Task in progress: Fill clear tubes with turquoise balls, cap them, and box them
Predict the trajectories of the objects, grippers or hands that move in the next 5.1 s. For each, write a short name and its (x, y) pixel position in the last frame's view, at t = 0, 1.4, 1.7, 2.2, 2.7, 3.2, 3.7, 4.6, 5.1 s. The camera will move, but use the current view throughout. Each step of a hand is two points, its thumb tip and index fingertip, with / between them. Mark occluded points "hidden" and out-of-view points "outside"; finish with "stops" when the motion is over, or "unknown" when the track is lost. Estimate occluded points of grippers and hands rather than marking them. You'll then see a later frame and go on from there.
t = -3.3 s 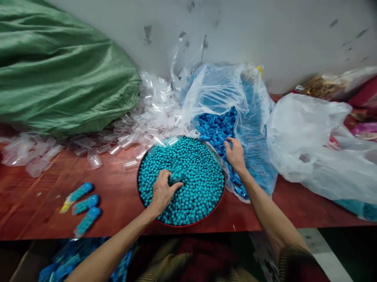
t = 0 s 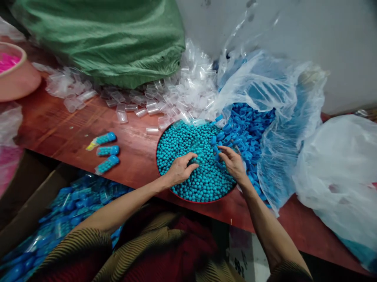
clear tube of turquoise balls: (194, 161) (197, 159) (198, 160) (195, 157) (198, 161) (199, 165) (135, 155) (124, 148) (124, 148)
blue plastic cap: (221, 153) (203, 157) (203, 157) (200, 154) (200, 156) (200, 160) (141, 150) (124, 141) (124, 141)
blue plastic cap: hidden hidden hidden hidden hidden hidden (218, 144) (204, 156) (204, 153)
left hand: (197, 165)/(198, 158) (199, 163)/(202, 151) (200, 165)/(203, 151) (199, 160)/(201, 151) (199, 165)/(202, 150) (203, 165)/(202, 160) (143, 148)/(137, 138) (197, 161)/(198, 157) (202, 160)/(204, 149)
right hand: (219, 153)/(216, 148) (206, 160)/(201, 153) (206, 160)/(200, 155) (205, 163)/(198, 153) (195, 171)/(199, 150) (187, 176)/(200, 153) (214, 146)/(217, 141) (207, 161)/(204, 153) (208, 156)/(202, 152)

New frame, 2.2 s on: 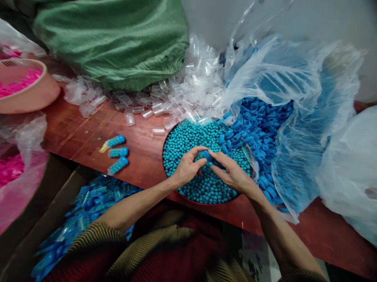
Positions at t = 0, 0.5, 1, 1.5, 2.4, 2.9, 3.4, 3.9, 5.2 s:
clear tube of turquoise balls: (201, 158) (205, 162) (205, 167) (142, 156) (132, 150) stops
blue plastic cap: (206, 155) (207, 157) (206, 161) (148, 152) (131, 143) stops
clear tube of turquoise balls: hidden hidden hidden hidden (205, 158) (206, 156) (204, 166) (207, 163) (143, 154)
blue plastic cap: hidden hidden hidden (227, 143) (212, 156) (211, 153) (208, 165) (208, 157) (147, 148)
left hand: (206, 161)/(208, 151) (206, 166)/(209, 150) (210, 166)/(209, 160) (149, 149)/(144, 140) (204, 161)/(205, 157) (209, 161)/(211, 148) (208, 168)/(210, 160) (209, 165)/(212, 151) (186, 156)/(186, 151)
right hand: (212, 164)/(205, 153) (202, 172)/(206, 151) (194, 177)/(206, 154) (222, 146)/(225, 139) (215, 161)/(211, 153) (215, 156)/(209, 152) (216, 169)/(209, 162) (197, 177)/(207, 150) (228, 158)/(228, 156)

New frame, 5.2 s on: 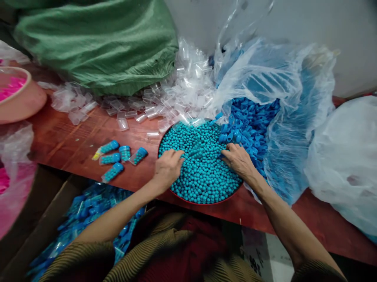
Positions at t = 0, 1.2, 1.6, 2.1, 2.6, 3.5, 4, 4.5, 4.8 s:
clear tube of turquoise balls: hidden (196, 154) (198, 156) (199, 158) (197, 160) (200, 166) (161, 154) (132, 147) (132, 147)
blue plastic cap: (226, 150) (203, 155) (203, 153) (203, 154) (200, 157) (201, 160) (166, 151) (134, 142) (134, 142)
left hand: (181, 157)/(181, 153) (198, 153)/(197, 154) (200, 160)/(202, 150) (202, 163)/(203, 147) (200, 162)/(203, 153) (202, 165)/(204, 156) (167, 155)/(167, 146) (188, 155)/(188, 149) (196, 155)/(195, 148)
right hand: (222, 157)/(222, 154) (210, 158)/(201, 150) (207, 155)/(202, 152) (207, 157)/(204, 156) (205, 162)/(201, 160) (191, 174)/(200, 153) (214, 161)/(209, 153) (229, 152)/(226, 153) (229, 150)/(227, 151)

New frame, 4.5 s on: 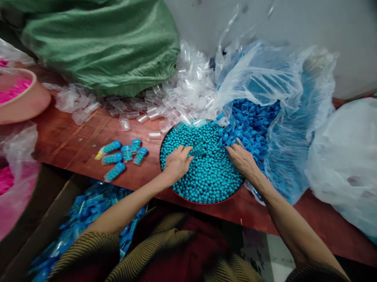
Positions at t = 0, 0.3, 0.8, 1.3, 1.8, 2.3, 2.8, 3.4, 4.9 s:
clear tube of turquoise balls: hidden (198, 151) (198, 152) (201, 157) (203, 162) (204, 168) (200, 164) stops
blue plastic cap: hidden (228, 145) (211, 152) (207, 156) (210, 161) (211, 165) (206, 161) stops
left hand: (190, 155)/(190, 149) (198, 156)/(196, 149) (198, 155)/(198, 153) (203, 161)/(206, 150) (206, 167)/(210, 153) (210, 174)/(213, 155) (207, 171)/(208, 155) (207, 175)/(207, 153) (204, 173)/(204, 157)
right hand: (230, 153)/(227, 153) (230, 151)/(228, 152) (211, 155)/(207, 150) (209, 155)/(206, 156) (213, 160)/(201, 154) (215, 164)/(203, 160) (207, 163)/(208, 162) (210, 163)/(210, 164) (207, 162)/(206, 156)

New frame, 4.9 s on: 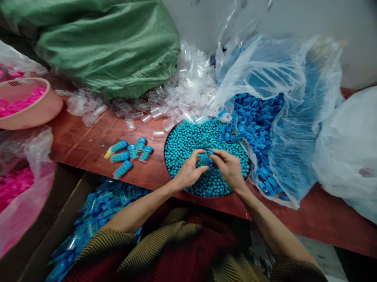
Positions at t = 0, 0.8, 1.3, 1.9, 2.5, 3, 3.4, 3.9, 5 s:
clear tube of turquoise balls: (202, 161) (197, 164) (142, 148) (139, 154) stops
blue plastic cap: (207, 158) (196, 159) (144, 141) (139, 147) stops
clear tube of turquoise balls: hidden hidden hidden (203, 146) (206, 148) (205, 150) (205, 152) (204, 154) (204, 158)
blue plastic cap: hidden hidden hidden (219, 148) (216, 146) (211, 148) (209, 149) (209, 151) (210, 158)
left hand: (208, 168)/(207, 153) (200, 160)/(200, 156) (149, 146)/(147, 139) (205, 149)/(204, 144) (206, 150)/(207, 149) (208, 153)/(209, 146) (208, 158)/(209, 145) (208, 158)/(209, 145) (208, 164)/(208, 155)
right hand: (210, 157)/(209, 151) (191, 175)/(195, 151) (218, 131)/(225, 128) (218, 152)/(216, 146) (216, 150)/(214, 144) (213, 151)/(207, 148) (214, 152)/(207, 151) (213, 153)/(207, 151) (216, 157)/(211, 148)

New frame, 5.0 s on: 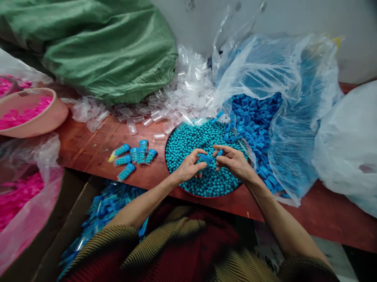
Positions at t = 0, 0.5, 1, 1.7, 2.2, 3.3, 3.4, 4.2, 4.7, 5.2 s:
clear tube of turquoise balls: (203, 159) (203, 160) (203, 162) (203, 161) (203, 162) (202, 166) (203, 167) (202, 166) (194, 165) (138, 158)
blue plastic cap: (209, 159) (204, 154) (205, 159) (207, 159) (206, 159) (202, 161) (204, 161) (202, 160) (192, 159) (145, 155)
left hand: (207, 164)/(207, 155) (207, 162)/(207, 147) (206, 167)/(208, 153) (207, 165)/(207, 152) (207, 167)/(207, 154) (209, 165)/(207, 160) (208, 165)/(207, 158) (206, 164)/(206, 157) (195, 162)/(197, 157) (169, 149)/(168, 143)
right hand: (215, 158)/(209, 149) (196, 173)/(203, 146) (208, 158)/(206, 159) (209, 158)/(207, 156) (208, 164)/(202, 153) (194, 178)/(202, 154) (198, 175)/(202, 155) (195, 180)/(202, 154) (189, 176)/(193, 154) (225, 129)/(230, 129)

